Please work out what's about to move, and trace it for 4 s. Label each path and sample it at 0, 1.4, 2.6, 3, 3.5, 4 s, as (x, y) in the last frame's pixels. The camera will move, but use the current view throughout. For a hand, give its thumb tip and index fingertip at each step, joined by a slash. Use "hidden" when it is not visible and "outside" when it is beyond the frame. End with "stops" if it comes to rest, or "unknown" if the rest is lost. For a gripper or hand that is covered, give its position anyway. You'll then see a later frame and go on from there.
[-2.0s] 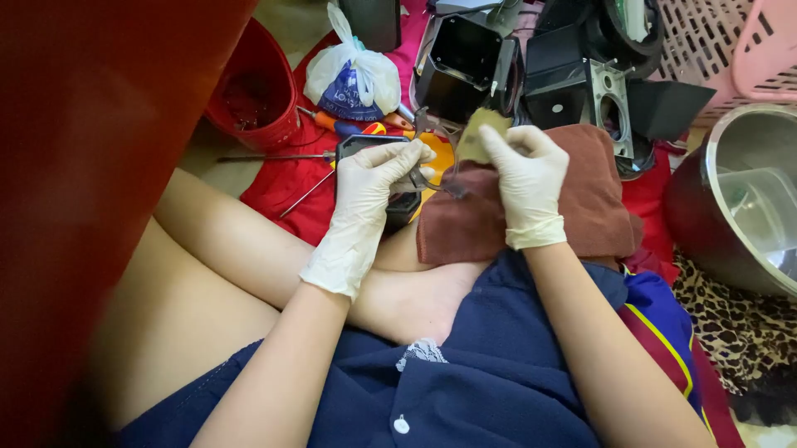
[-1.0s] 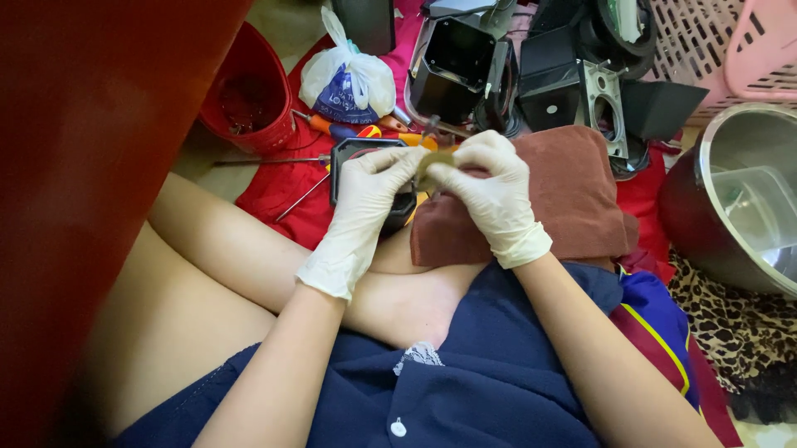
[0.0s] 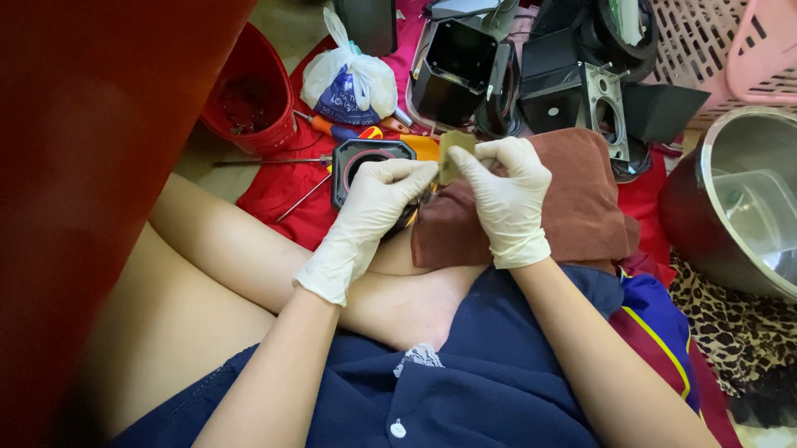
thin metal ring bracket: (426, 194) (461, 161) hidden (572, 174) (567, 167) (562, 160)
brown cloth: (548, 202) (540, 196) (564, 149) (570, 159) (575, 156) (565, 162)
left hand: (437, 171)/(438, 167) (475, 158)/(467, 146) (586, 216)/(586, 189) (562, 193)/(544, 175) (534, 187)/(530, 186) (539, 182)/(534, 170)
right hand: (452, 155)/(472, 158) (633, 158)/(641, 150) (583, 156)/(601, 143) (622, 150)/(641, 154) (521, 173)/(537, 141) (588, 153)/(621, 112)

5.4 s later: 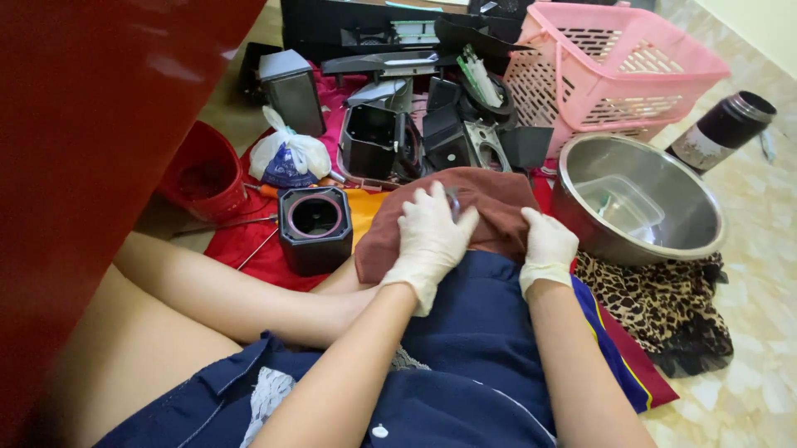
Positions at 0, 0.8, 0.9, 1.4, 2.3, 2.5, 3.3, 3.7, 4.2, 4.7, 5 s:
thin metal ring bracket: (451, 204) hidden hidden hidden hidden (418, 241) hidden hidden hidden hidden hidden
brown cloth: (473, 214) (461, 213) (461, 212) (458, 209) (439, 208) (436, 206) (452, 220) (456, 218) stops
left hand: (476, 212)/(436, 187) (374, 198)/(415, 203) (370, 198)/(411, 203) (375, 206)/(412, 211) (387, 206)/(420, 209) (383, 205)/(420, 212) (372, 201)/(430, 195) (376, 200)/(425, 192) (378, 201)/(425, 193) (390, 201)/(406, 197) (391, 199)/(404, 193)
right hand: (518, 209)/(525, 216) (383, 230)/(374, 216) (390, 231)/(379, 215) (389, 238)/(384, 224) (406, 241)/(403, 225) (421, 230)/(416, 217) (393, 227)/(395, 209) (392, 227)/(394, 208) (397, 228)/(398, 209) (407, 222)/(411, 202) (408, 223)/(412, 199)

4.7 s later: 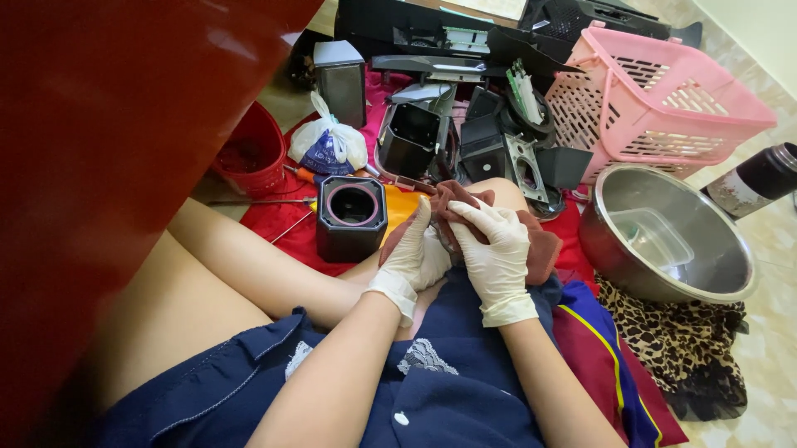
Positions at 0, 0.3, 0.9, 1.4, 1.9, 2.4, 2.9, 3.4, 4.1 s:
brown cloth: (492, 220) (491, 219) (494, 219) (479, 201) (491, 218) (491, 220) (491, 219) (494, 217) (494, 208)
left hand: (423, 199)/(437, 197) (426, 197)/(437, 193) (419, 190)/(446, 193) (421, 187)/(452, 191) (442, 202)/(450, 195) (424, 190)/(447, 195) (419, 184)/(441, 194) (419, 186)/(440, 197) (430, 189)/(449, 191)
right hand: (443, 222)/(451, 202) (444, 222)/(452, 200) (446, 219)/(458, 200) (469, 194)/(480, 174) (441, 210)/(449, 192) (441, 215)/(447, 199) (446, 218)/(451, 203) (453, 217)/(457, 201) (485, 201)/(495, 185)

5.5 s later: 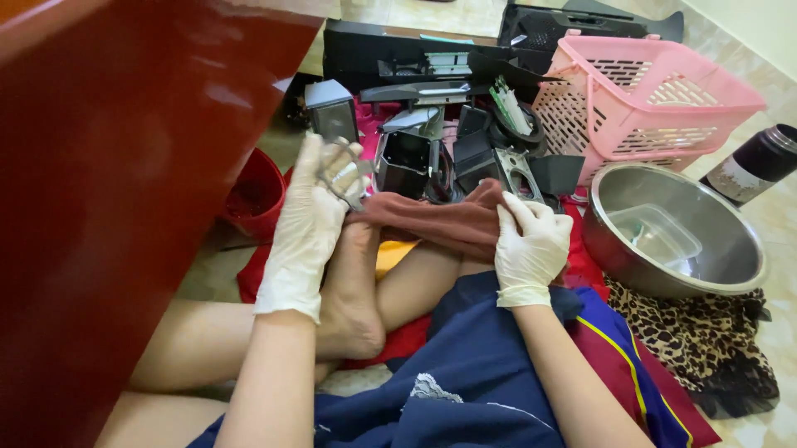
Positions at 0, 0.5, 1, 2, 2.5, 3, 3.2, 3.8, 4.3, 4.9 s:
thin metal ring bracket: (341, 172) (384, 201) (369, 215) (391, 241) (395, 250) (404, 212) (432, 229) (420, 207) (419, 253) (425, 218)
brown cloth: (448, 219) (464, 226) (460, 231) (471, 230) (472, 225) (479, 207) (482, 193) (481, 263) (476, 262) (468, 274)
left hand: (307, 140)/(341, 141) (373, 149)/(369, 154) (361, 167)/(362, 181) (370, 191)/(398, 219) (385, 198)/(408, 223) (372, 160)/(421, 174) (405, 168)/(454, 185) (442, 217)/(423, 191) (441, 261)/(420, 228) (401, 173)/(415, 193)
right hand: (495, 208)/(503, 195) (510, 210)/(519, 201) (508, 212)/(515, 204) (506, 220)/(524, 202) (548, 232)/(552, 227) (479, 258)/(497, 231) (550, 213)/(548, 204) (503, 237)/(522, 213) (484, 249)/(505, 223) (433, 242)/(450, 200)

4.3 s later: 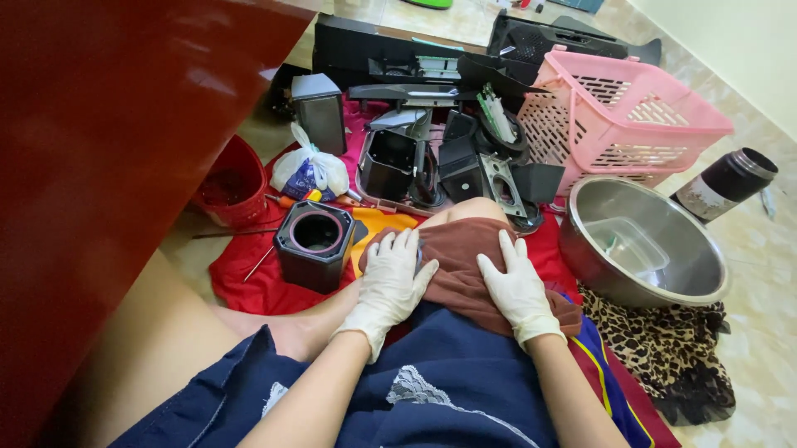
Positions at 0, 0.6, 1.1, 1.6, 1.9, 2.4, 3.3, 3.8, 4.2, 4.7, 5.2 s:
thin metal ring bracket: (416, 256) (424, 222) (441, 240) (422, 223) (364, 213) (321, 236) (312, 226) hidden hidden hidden (333, 243)
brown cloth: (471, 268) (444, 288) stops
black speaker housing with red ring: (314, 245) (314, 245) (314, 245) (314, 245) (314, 245) (310, 257) (305, 247) (271, 252) (275, 242) (272, 244) (284, 238)
yellow-handled screwdriver: (278, 243) (278, 243) (278, 243) (278, 243) (278, 243) (278, 243) (278, 243) (278, 243) (278, 243) (263, 230) (283, 234)
left hand: (437, 265)/(418, 231) (404, 176)/(416, 196) (424, 217)/(419, 219) (407, 204)/(400, 205) (314, 206)/(301, 199) (282, 227)/(291, 235) (307, 222)/(288, 230) (337, 222)/(309, 190) (342, 244)/(321, 226) (340, 249)/(318, 232) (344, 252)/(320, 232)
right hand: (479, 255)/(501, 231) (433, 245)/(451, 206) (466, 232)/(460, 214) (391, 253)/(435, 197) (351, 241)/(367, 188) (312, 261)/(314, 215) (306, 256)/(308, 206) (333, 213)/(327, 200) (302, 210)/(282, 207) (293, 235)/(300, 225) (362, 200)/(359, 205)

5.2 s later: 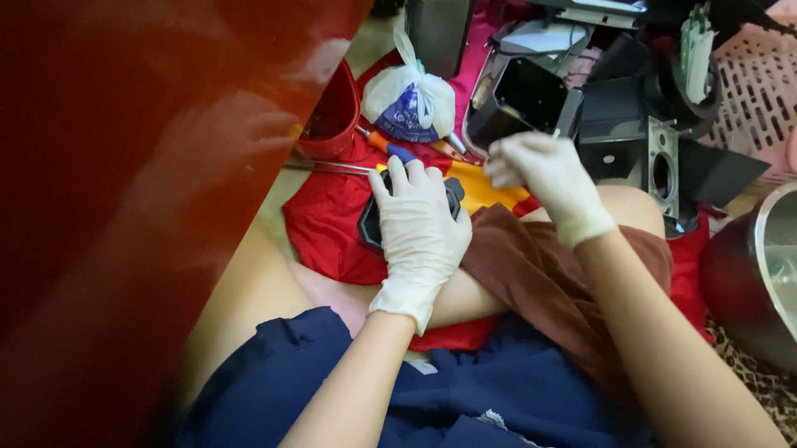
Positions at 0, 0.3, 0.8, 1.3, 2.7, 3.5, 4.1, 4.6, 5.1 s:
black speaker housing with red ring: (398, 218) (407, 217) (401, 225) (412, 227) (419, 222) (398, 224) (403, 219) stops
screwdriver with beige handle: hidden hidden hidden hidden (695, 227) (500, 174) (490, 166) (502, 173) (511, 180)
left hand: (457, 212)/(432, 179) (466, 217)/(440, 177) (456, 217)/(431, 180) (462, 222)/(435, 183) (459, 211)/(427, 188) (440, 218)/(417, 187) (448, 204)/(422, 186) (449, 203)/(424, 182) (454, 201)/(423, 183)
right hand: (501, 144)/(491, 146) (484, 203)/(485, 196) (468, 208)/(474, 204) (466, 213)/(470, 210) outside/(752, 238) (540, 123)/(510, 149) (484, 161)/(480, 152) (490, 170)/(494, 160) (495, 179)/(505, 168)

